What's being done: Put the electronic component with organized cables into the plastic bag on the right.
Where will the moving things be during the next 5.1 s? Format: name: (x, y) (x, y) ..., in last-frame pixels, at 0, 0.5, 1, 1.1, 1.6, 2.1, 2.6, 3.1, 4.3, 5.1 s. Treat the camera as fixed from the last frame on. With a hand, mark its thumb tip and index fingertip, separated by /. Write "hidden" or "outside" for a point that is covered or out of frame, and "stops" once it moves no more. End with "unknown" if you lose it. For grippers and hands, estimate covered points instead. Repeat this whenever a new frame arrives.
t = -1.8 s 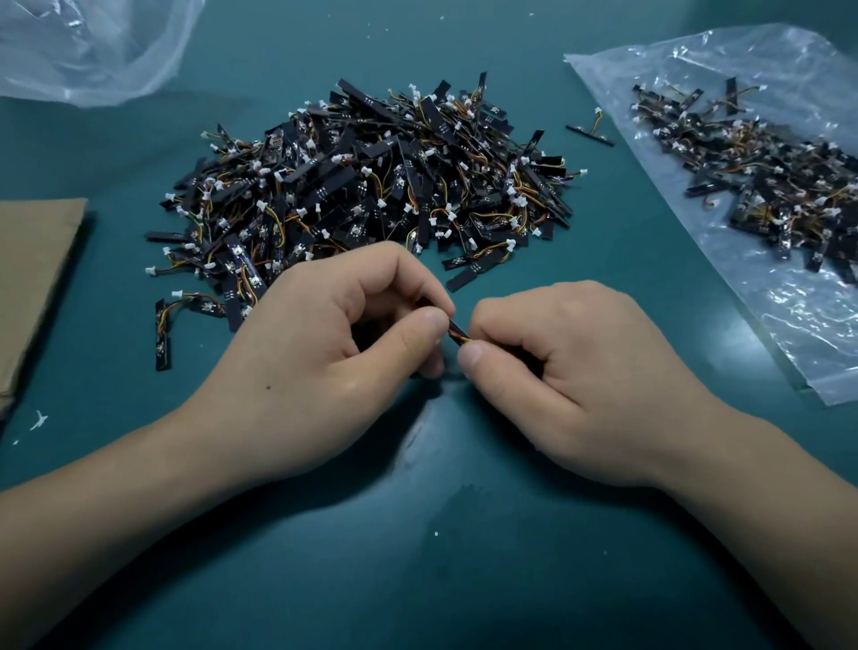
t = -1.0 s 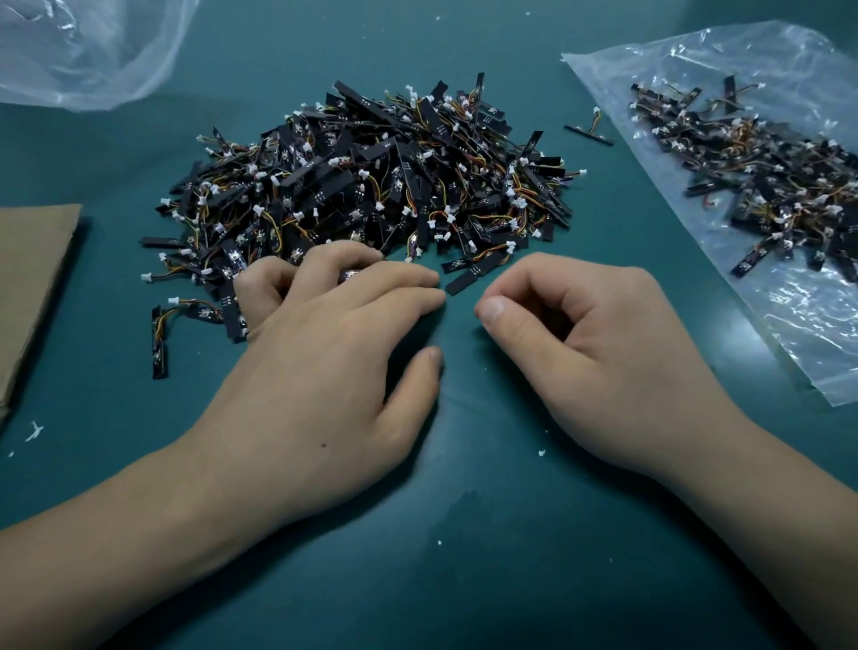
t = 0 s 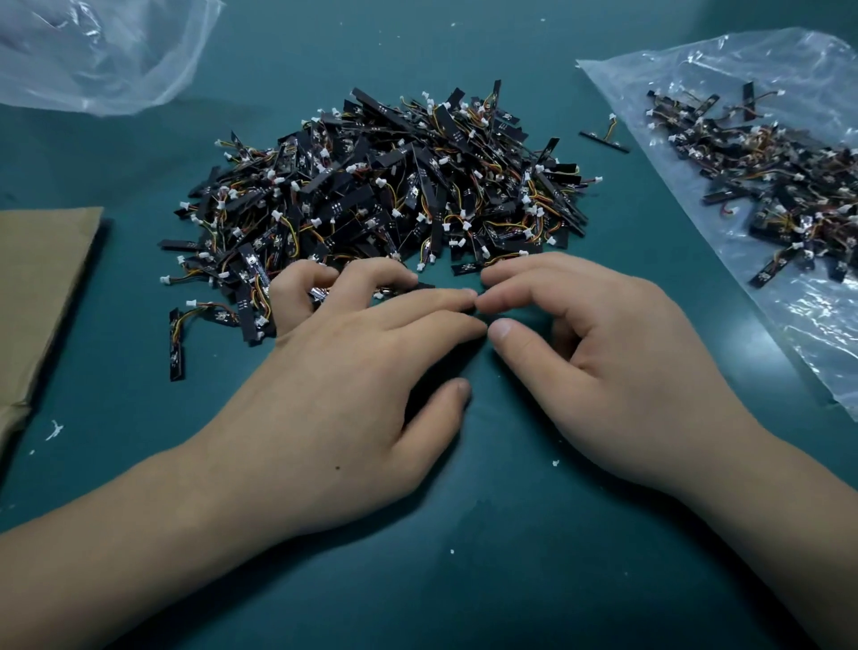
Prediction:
black circuit strip with wires: (483, 315) (474, 339) (475, 341) (476, 341) (470, 341) (471, 343) (471, 348) (464, 353) (465, 373) (464, 370)
right hand: (499, 326)/(479, 316) (511, 339)/(488, 343) (526, 342)/(489, 350) (522, 339)/(490, 347) (519, 339)/(485, 346) (510, 342)/(489, 349) (498, 338)/(491, 346) (483, 355)/(488, 355) (486, 366)/(500, 379) (487, 369)/(491, 374)

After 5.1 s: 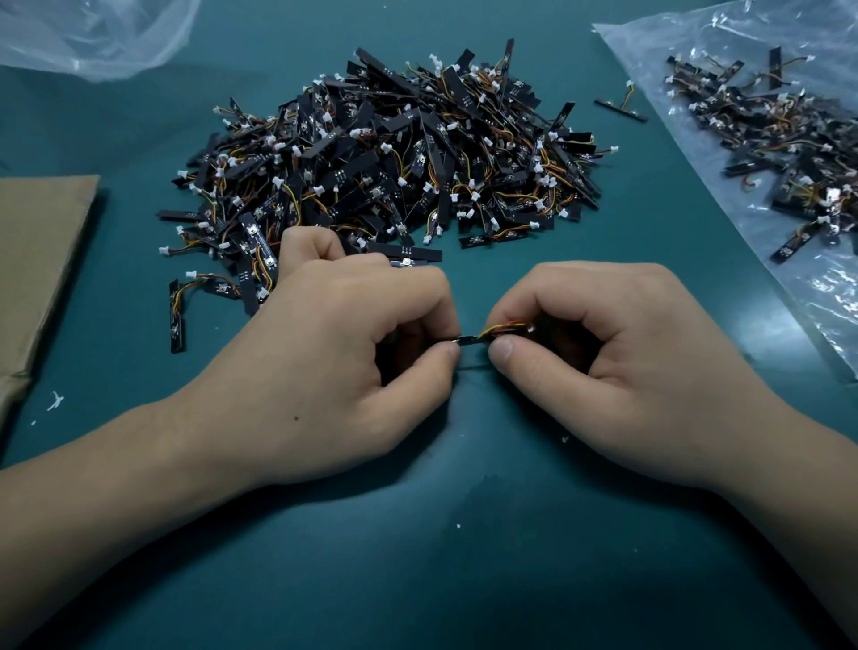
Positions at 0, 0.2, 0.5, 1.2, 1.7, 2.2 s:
left hand: (461, 345)/(447, 354) (461, 352)/(446, 357) (449, 358)/(437, 366) (440, 358)/(427, 362) (438, 351)/(422, 364) (431, 355)/(415, 366)
right hand: (497, 343)/(501, 349) (495, 353)/(502, 359) (499, 360)/(506, 364) (499, 364)/(521, 365) (487, 358)/(512, 359) (485, 356)/(526, 370)

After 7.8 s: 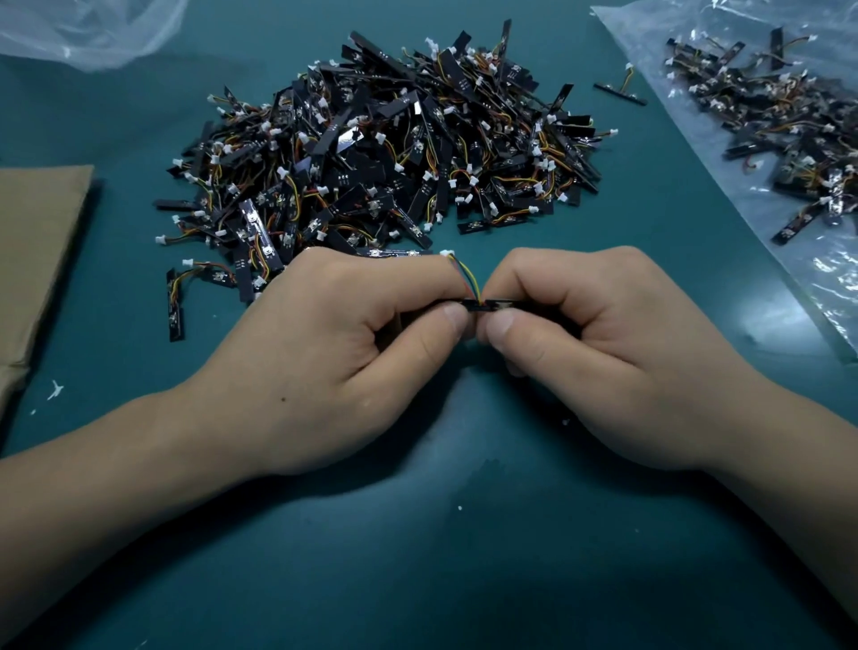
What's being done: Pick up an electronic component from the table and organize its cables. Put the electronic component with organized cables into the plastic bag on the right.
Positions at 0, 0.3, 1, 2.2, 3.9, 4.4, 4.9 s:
black circuit strip with wires: (479, 306) (475, 303) (465, 322) (472, 327) hidden hidden hidden
black circuit strip with wires: hidden hidden hidden hidden hidden (464, 295) (460, 265)
right hand: (486, 312)/(498, 345) (484, 311)/(486, 341) (489, 330)/(496, 358) (486, 333)/(493, 363) (483, 309)/(480, 324) (490, 276)/(504, 295) (485, 278)/(498, 323)

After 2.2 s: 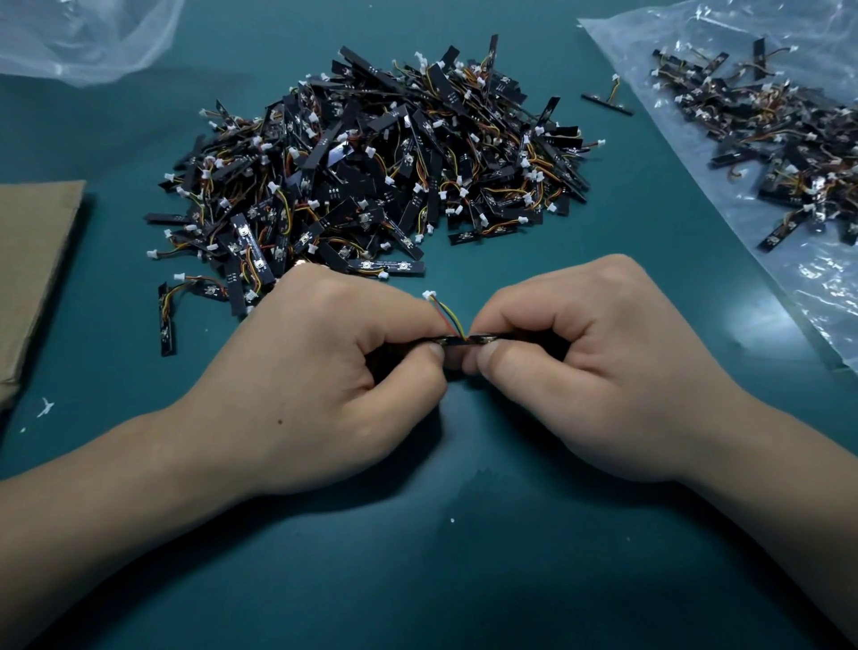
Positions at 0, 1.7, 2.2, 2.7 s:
black circuit strip with wires: hidden hidden (455, 310) (450, 281)
left hand: (424, 358)/(424, 373) (402, 305)/(433, 309) unknown
right hand: (478, 346)/(485, 375) (474, 323)/(471, 337) (481, 291)/(495, 309) (476, 293)/(488, 338)

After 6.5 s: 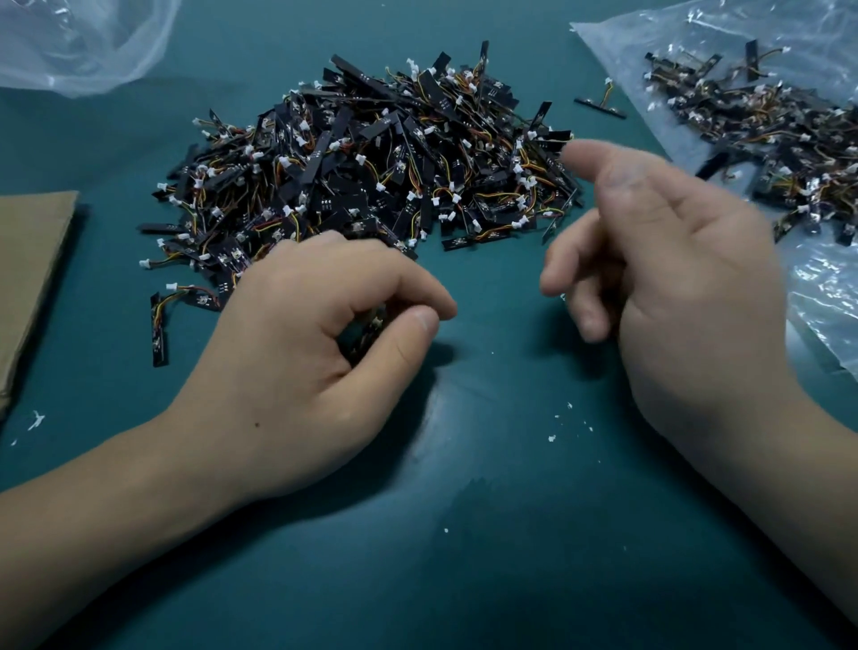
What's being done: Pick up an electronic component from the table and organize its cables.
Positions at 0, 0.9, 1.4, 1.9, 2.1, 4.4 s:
black circuit strip with wires: (713, 166) (714, 199) stops
black circuit strip with wires: hidden (412, 349) (431, 367) (452, 307) (451, 305) (457, 319)
black circuit strip with wires: hidden (411, 333) (427, 345) (445, 357) stops
left hand: (428, 319)/(446, 319) (370, 328)/(422, 271) (432, 306)/(445, 286) (428, 308)/(437, 314) (424, 307)/(436, 298) (439, 312)/(433, 294)
right hand: (616, 166)/(564, 163) (465, 322)/(454, 331) (438, 370)/(468, 367) (465, 287)/(485, 350) (467, 302)/(487, 345) (483, 310)/(488, 364)

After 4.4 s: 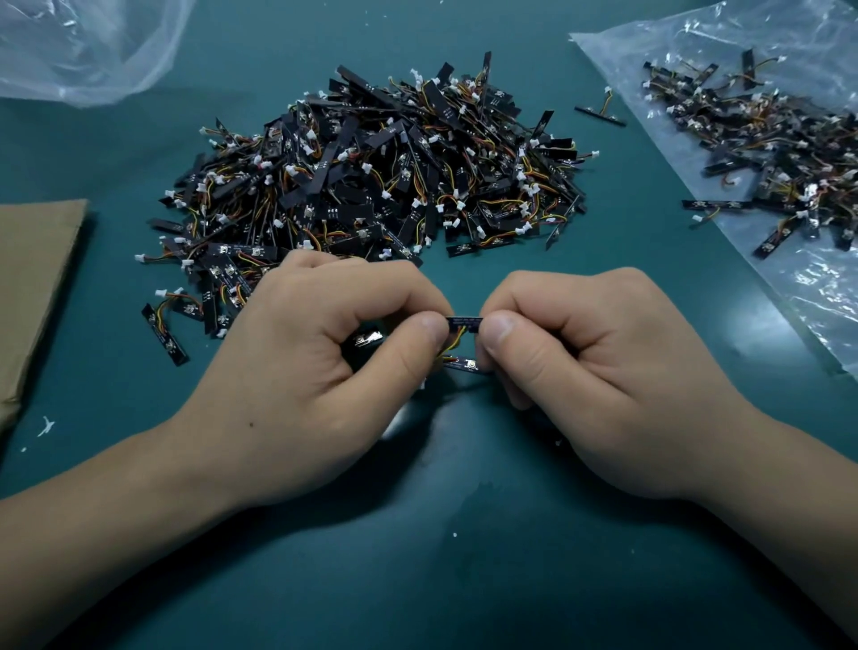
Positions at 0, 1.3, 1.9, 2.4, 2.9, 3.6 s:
black circuit strip with wires: (464, 324) (463, 342) (461, 329) (459, 337) (567, 269) (742, 158)
black circuit strip with wires: (454, 362) (454, 362) (454, 362) (454, 362) (454, 362) (456, 311)
left hand: (446, 318)/(440, 300) (443, 320)/(432, 279) (440, 314)/(429, 264) (447, 318)/(436, 276) (407, 349)/(446, 312) (439, 318)/(434, 312)
right hand: (489, 316)/(494, 369) (480, 327)/(495, 382) (478, 325)/(490, 377) (498, 316)/(502, 379) (612, 196)/(571, 203) (472, 310)/(473, 343)

